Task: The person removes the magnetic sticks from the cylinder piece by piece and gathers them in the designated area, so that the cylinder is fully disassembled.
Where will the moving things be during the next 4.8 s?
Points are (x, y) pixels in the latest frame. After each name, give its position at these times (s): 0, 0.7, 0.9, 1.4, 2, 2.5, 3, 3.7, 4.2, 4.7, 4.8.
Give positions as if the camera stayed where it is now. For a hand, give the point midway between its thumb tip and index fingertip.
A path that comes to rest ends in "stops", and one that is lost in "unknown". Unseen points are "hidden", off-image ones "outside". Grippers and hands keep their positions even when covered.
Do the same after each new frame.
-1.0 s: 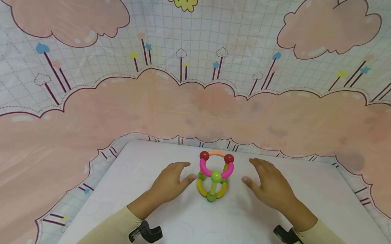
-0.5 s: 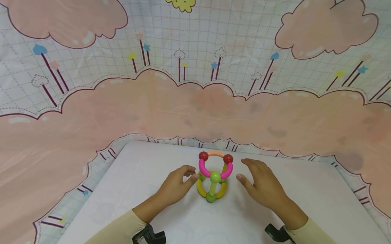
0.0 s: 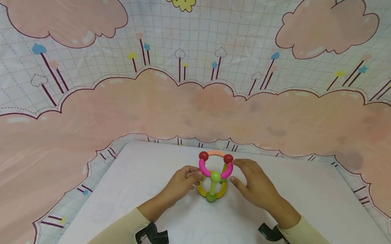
left hand: (197, 172) (204, 173) (205, 173) (205, 173) (205, 174) (206, 174) (206, 174) (204, 171) (199, 167) (196, 162) (197, 162)
right hand: (227, 170) (216, 175) (213, 175) (211, 179) (211, 180) (211, 180) (211, 181) (211, 180) (211, 177) (212, 160) (212, 158)

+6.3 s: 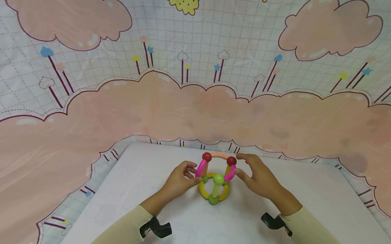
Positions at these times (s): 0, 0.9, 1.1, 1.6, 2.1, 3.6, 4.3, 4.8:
pink curved magnetic stick: (200, 168) (200, 168) (200, 168) (200, 168) (200, 170) (205, 179) (210, 183) (214, 185)
peach curved magnetic stick: (219, 155) (219, 155) (219, 155) (219, 155) (220, 155) (214, 157) (209, 158) (206, 160)
left hand: (195, 173) (195, 181) (196, 181) (198, 182) (198, 184) (196, 191) (196, 195) (197, 199)
right hand: (231, 163) (225, 191) (223, 191) (220, 192) (219, 192) (223, 195) (226, 196) (228, 195)

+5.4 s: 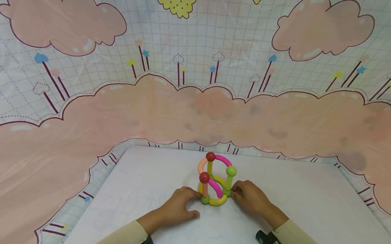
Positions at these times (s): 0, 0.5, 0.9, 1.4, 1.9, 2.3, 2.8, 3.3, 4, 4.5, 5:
pink curved magnetic stick: (216, 187) (221, 186) (225, 186) (225, 186) (225, 186) (224, 185) (224, 184) (225, 185) (227, 193) (225, 196) (223, 197)
left hand: (197, 205) (200, 208) (203, 210) (202, 208) (199, 182) (208, 182) (210, 182) stops
right hand: (228, 193) (229, 191) (228, 189) (228, 188) (226, 184) (217, 186) (215, 185) (215, 185) (219, 199) (218, 199) (216, 199)

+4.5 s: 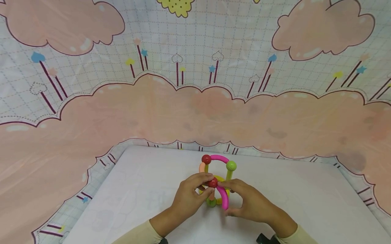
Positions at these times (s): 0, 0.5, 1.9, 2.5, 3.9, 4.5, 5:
pink curved magnetic stick: (224, 197) (223, 197) (224, 198) hidden (272, 214) (271, 213) (274, 209)
right hand: (217, 199) (215, 200) (216, 194) (237, 196) (264, 215) (261, 215) (266, 213)

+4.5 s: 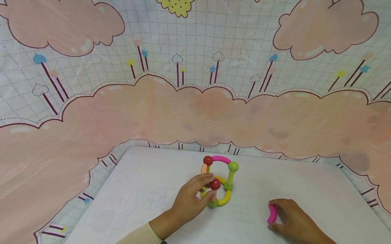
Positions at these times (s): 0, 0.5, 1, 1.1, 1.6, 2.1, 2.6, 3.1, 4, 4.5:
pink curved magnetic stick: (273, 213) (276, 210) (285, 204) (287, 204) (293, 201) (297, 203) stops
left hand: (212, 186) (208, 185) (206, 184) (205, 184) (203, 183) (203, 183) (201, 181) (197, 177) (201, 187) (202, 189)
right hand: (263, 216) (267, 213) (277, 206) (279, 205) (284, 202) (289, 203) (290, 204) (277, 196) (235, 192) (228, 196)

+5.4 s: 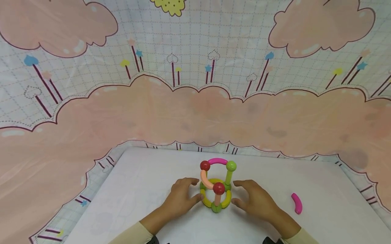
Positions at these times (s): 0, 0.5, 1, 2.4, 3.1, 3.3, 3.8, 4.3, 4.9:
left hand: (197, 188) (204, 183) (209, 185) (205, 185) (199, 186) (197, 184) (209, 201) (217, 199) (217, 199)
right hand: (227, 192) (218, 189) (213, 190) stops

